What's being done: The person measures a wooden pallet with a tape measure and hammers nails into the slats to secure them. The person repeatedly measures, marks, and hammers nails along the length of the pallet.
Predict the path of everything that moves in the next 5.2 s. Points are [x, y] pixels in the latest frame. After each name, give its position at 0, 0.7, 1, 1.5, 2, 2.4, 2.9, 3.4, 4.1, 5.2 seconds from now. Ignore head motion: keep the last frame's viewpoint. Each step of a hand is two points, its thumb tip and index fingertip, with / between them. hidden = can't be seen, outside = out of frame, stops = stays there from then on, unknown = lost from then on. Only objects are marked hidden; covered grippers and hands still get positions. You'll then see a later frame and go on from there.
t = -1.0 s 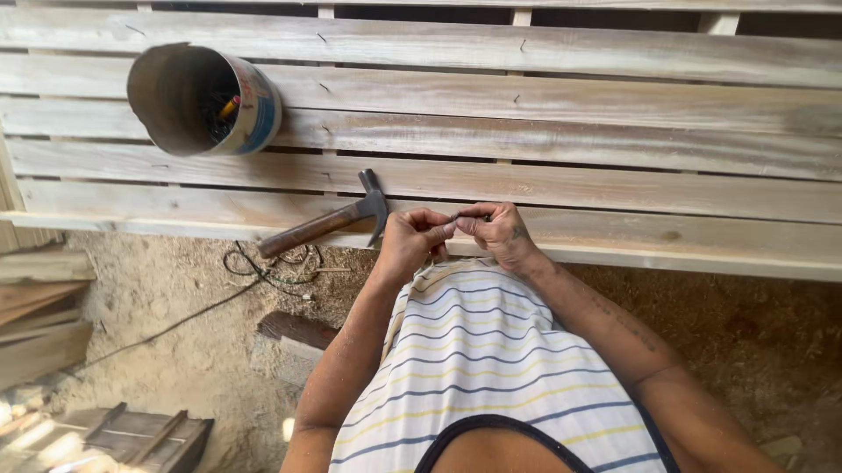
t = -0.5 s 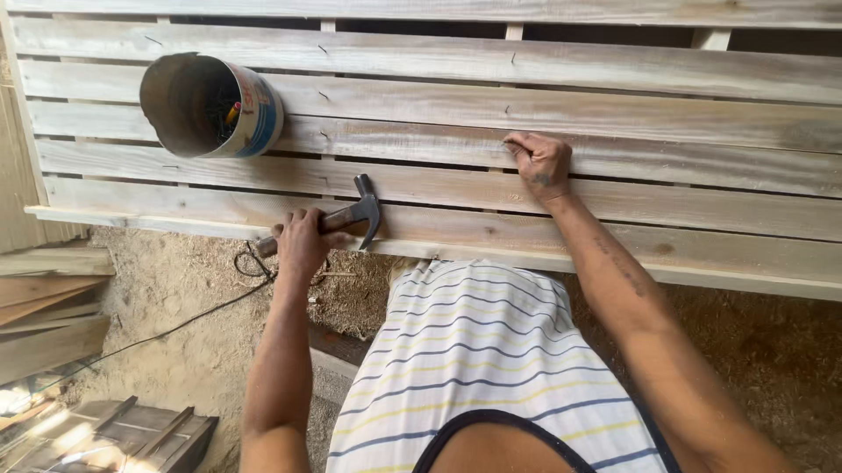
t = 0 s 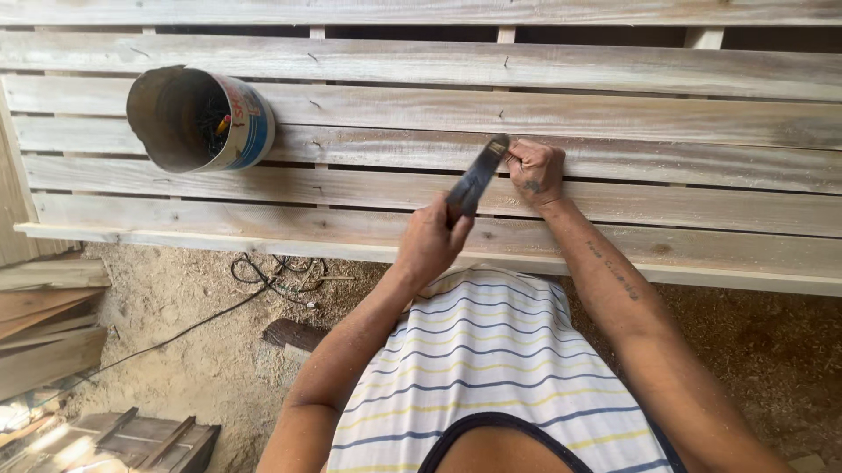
claw hammer with wooden handle: [471, 188] [482, 184] [491, 185] [486, 168] [447, 183] [443, 214] [465, 220] [460, 192] [517, 184] [686, 142]
handful of nails: [509, 152] [523, 178] [511, 187] [493, 202] [519, 180] [501, 198] hidden hidden [546, 242] [725, 81]
left hand: [464, 215]/[454, 214] [488, 203]/[481, 194] [497, 209]/[503, 183] [484, 198]/[483, 197] [457, 209]/[448, 217] [452, 237]/[438, 240] [467, 240]/[453, 238] [500, 194]/[488, 188] [514, 206]/[504, 203] [660, 182]/[643, 200]
right hand: [503, 147]/[501, 153] [538, 151]/[507, 159] [487, 183]/[471, 192] [491, 207]/[481, 207] [514, 179]/[512, 172] [489, 192]/[490, 187] [502, 193]/[494, 187] [515, 183]/[506, 188] [549, 244]/[542, 231] [718, 85]/[721, 77]

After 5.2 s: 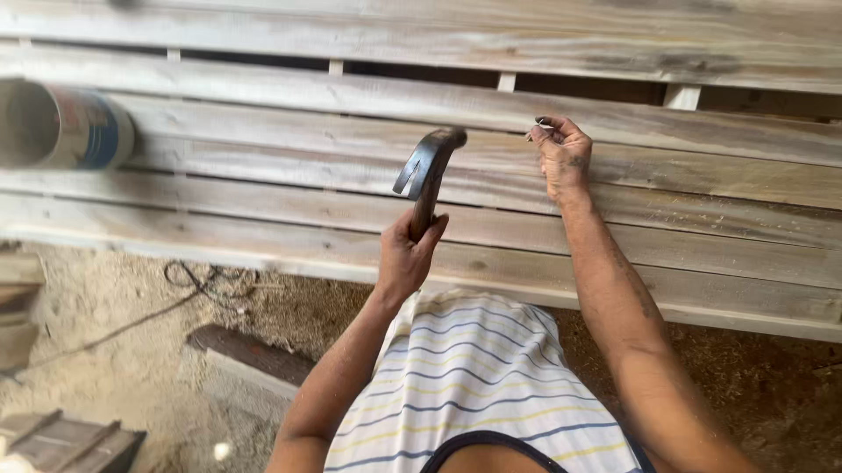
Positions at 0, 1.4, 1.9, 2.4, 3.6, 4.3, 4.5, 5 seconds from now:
claw hammer with wooden handle: [426, 181] [485, 141] [446, 190] [447, 194] [456, 187] [485, 180] [456, 190] [437, 215]
handful of nails: [541, 126] hidden [534, 139] [528, 152] [508, 157] [523, 154] [527, 153] [519, 198]
left hand: [444, 215]/[437, 231] [482, 173]/[469, 176] [449, 220]/[439, 228] [448, 224]/[440, 227] [458, 219]/[448, 226] [473, 218]/[463, 221] [457, 222]/[446, 230] [439, 247]/[429, 253]
right hand: [534, 129]/[538, 123] [515, 111]/[511, 121] [542, 139]/[532, 140] [525, 148]/[527, 143] [503, 153]/[500, 150] [508, 153]/[508, 159] [524, 156]/[518, 155] [524, 196]/[517, 191]

